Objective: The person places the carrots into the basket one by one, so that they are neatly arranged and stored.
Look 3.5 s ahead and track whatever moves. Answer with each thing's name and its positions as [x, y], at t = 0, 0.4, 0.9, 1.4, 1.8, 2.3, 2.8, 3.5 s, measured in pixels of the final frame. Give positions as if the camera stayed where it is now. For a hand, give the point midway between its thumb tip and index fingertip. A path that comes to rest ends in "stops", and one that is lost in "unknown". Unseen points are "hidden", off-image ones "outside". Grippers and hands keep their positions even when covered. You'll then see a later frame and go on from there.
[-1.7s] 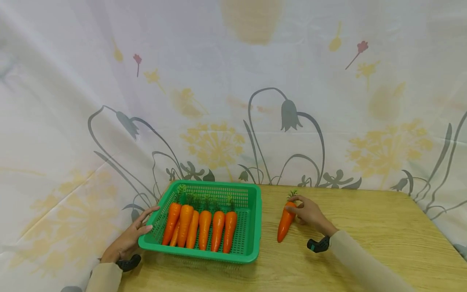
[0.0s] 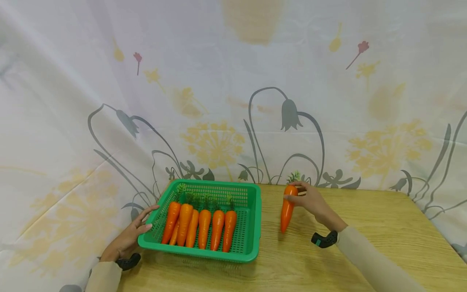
orange carrot with green leaves: [287, 208] [281, 202] [264, 202] [240, 208] [224, 213] [210, 217] [201, 221] [197, 225]
right hand: [289, 190] [282, 185] [264, 185] [239, 190] [224, 194] [210, 198] [201, 204] [199, 206]

